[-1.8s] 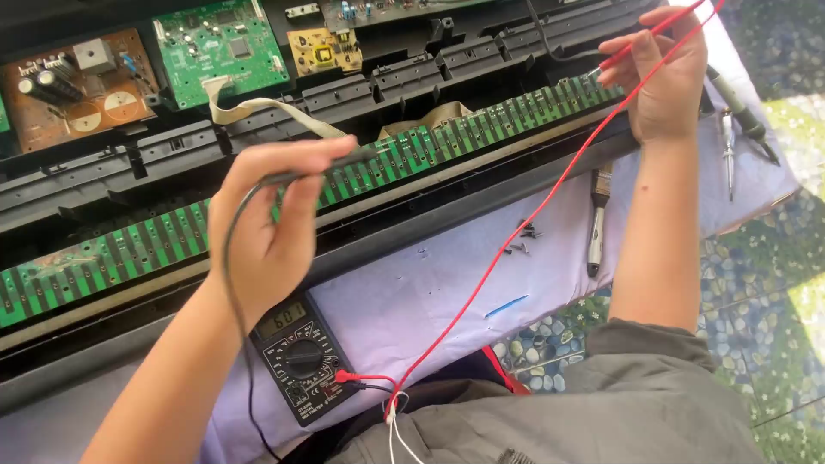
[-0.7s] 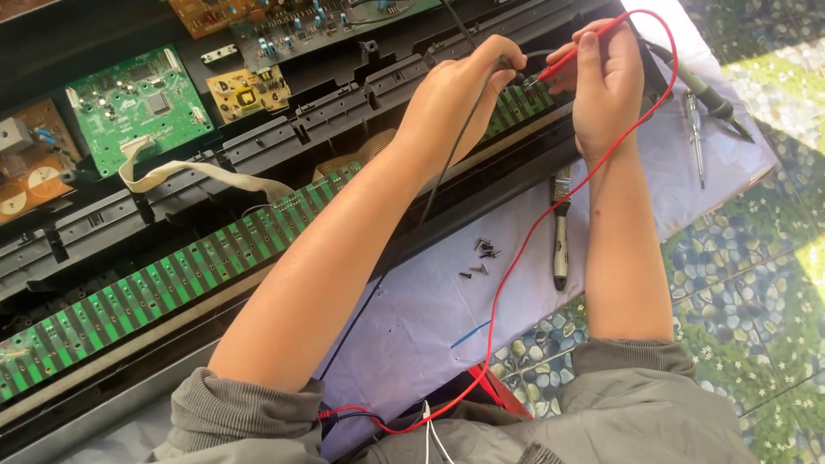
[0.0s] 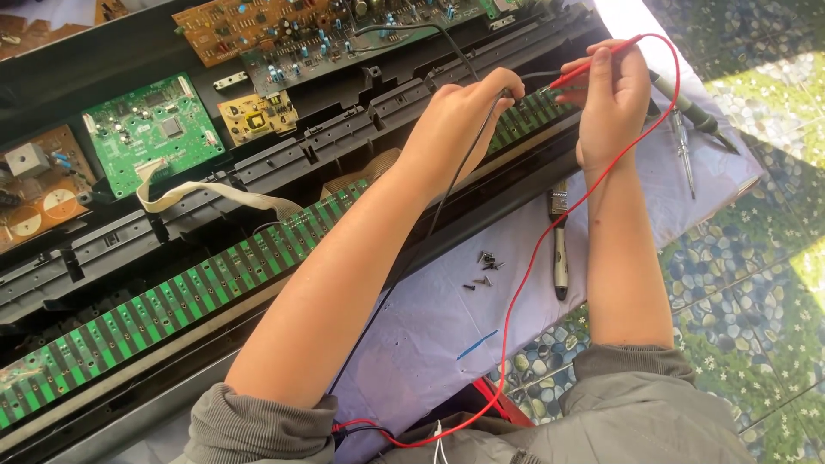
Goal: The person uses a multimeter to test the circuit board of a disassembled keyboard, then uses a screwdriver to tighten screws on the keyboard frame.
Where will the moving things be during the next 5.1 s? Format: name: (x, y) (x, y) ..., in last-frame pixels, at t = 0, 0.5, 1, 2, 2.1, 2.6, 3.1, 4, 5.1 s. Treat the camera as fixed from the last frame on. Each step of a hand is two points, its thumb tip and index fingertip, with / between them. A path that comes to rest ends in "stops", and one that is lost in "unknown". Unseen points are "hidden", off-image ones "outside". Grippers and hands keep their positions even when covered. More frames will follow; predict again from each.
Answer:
red multimeter probe: (590, 64) (607, 64) stops
right hand: (606, 50)/(591, 54) (624, 48)/(608, 55) stops

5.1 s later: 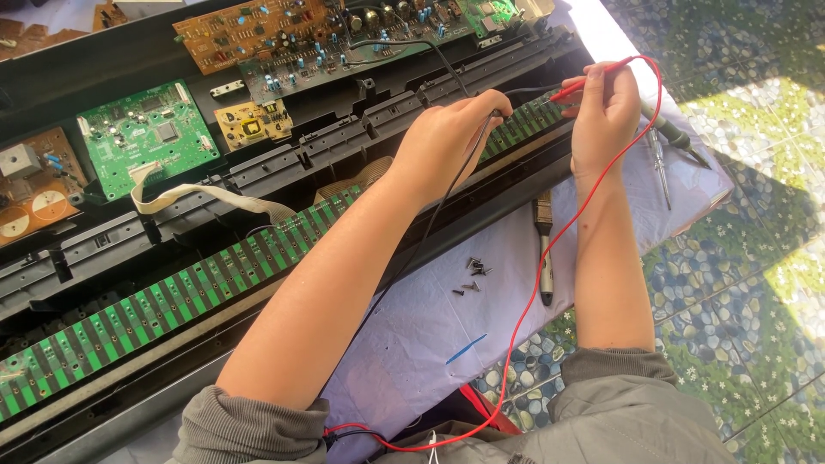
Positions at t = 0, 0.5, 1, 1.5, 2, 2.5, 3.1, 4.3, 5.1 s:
red multimeter probe: (586, 81) (587, 81) (588, 80) (585, 80) (616, 75) (608, 79) (611, 74) (627, 79) (610, 78)
black multimeter probe: (498, 113) (497, 115) (496, 114) (496, 111) (533, 77) (562, 91) (561, 95) (558, 89) (559, 87)
left hand: (482, 123)/(500, 116) (487, 120)/(500, 116) (488, 118)/(500, 116) (486, 117)/(499, 112) (531, 86)/(544, 80) (552, 98)/(566, 89) (541, 98)/(558, 94) (519, 108)/(553, 91) (539, 94)/(557, 88)
right hand: (601, 68)/(586, 74) (601, 66)/(586, 73) (603, 66)/(586, 74) (600, 65)/(583, 76) (633, 64)/(617, 69) (627, 64)/(613, 73) (626, 62)/(610, 67) (664, 74)/(666, 53) (631, 60)/(615, 61)

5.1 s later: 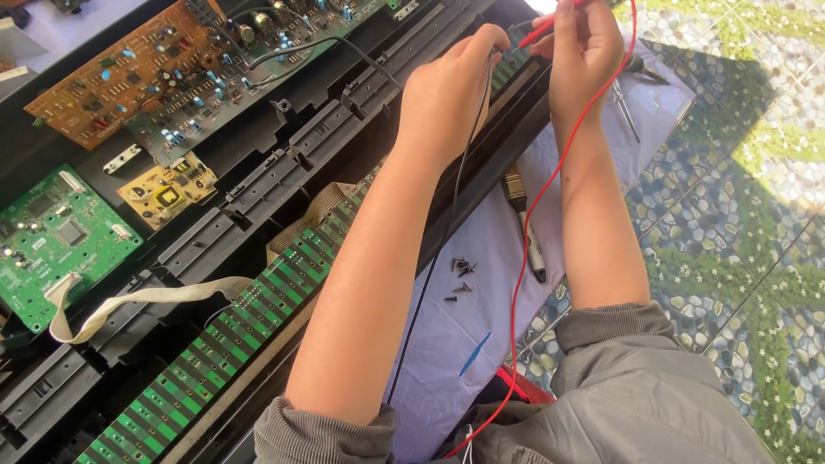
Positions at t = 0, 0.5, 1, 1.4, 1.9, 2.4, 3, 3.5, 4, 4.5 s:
right hand: outside/(550, 2) (552, 7)/(538, 7) (548, 8)/(533, 14) (552, 6)/(538, 11) stops

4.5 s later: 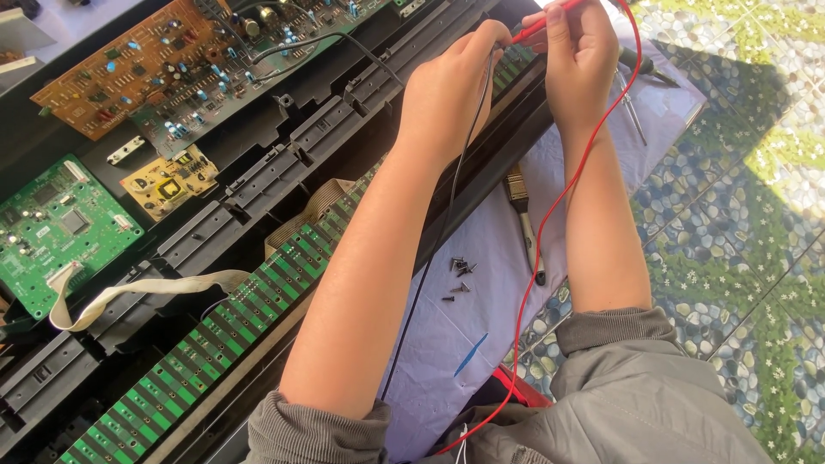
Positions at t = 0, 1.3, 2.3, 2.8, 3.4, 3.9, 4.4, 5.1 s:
red multimeter probe: (547, 21) (548, 21) (554, 17) (564, 16) (557, 27) (523, 42) (226, 339) (261, 282)
black multimeter probe: (498, 48) (497, 47) (500, 49) (513, 61) (324, 312) (143, 428) (133, 434) (186, 385)
left hand: (488, 57)/(498, 49) (483, 59)/(498, 49) (481, 65)/(500, 50) (479, 78)/(514, 59) (311, 330)/(332, 307) (124, 445)/(147, 428) (114, 456)/(140, 433) (176, 407)/(184, 390)
right hand: (557, 6)/(546, 15) (563, 4)/(551, 8) (559, 2)/(549, 15) (572, 7)/(555, 23) (565, 14)/(552, 33) (532, 29)/(524, 39) (216, 344)/(198, 339) (253, 288)/(247, 282)

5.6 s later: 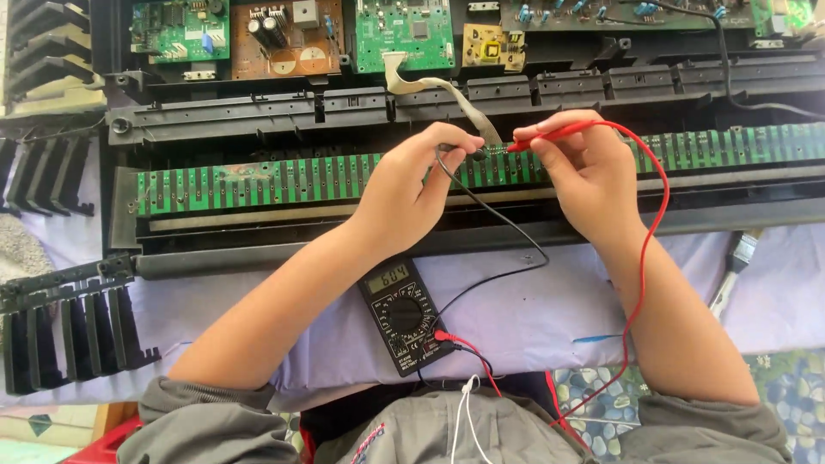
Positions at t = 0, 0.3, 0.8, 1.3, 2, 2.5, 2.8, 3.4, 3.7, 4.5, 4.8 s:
left hand: (457, 147)/(474, 146) (460, 152)/(474, 148) (466, 161)/(482, 154) (465, 163)/(480, 153) (461, 158)/(473, 151) stops
right hand: (533, 142)/(537, 133) (533, 137)/(533, 134) (542, 134)/(541, 130) (539, 136)/(537, 131) (546, 133)/(539, 130) (540, 137)/(535, 133) (535, 138)/(529, 139) (540, 135)/(537, 138) (534, 139)/(531, 140) (550, 129)/(544, 130) (542, 135)/(537, 133)

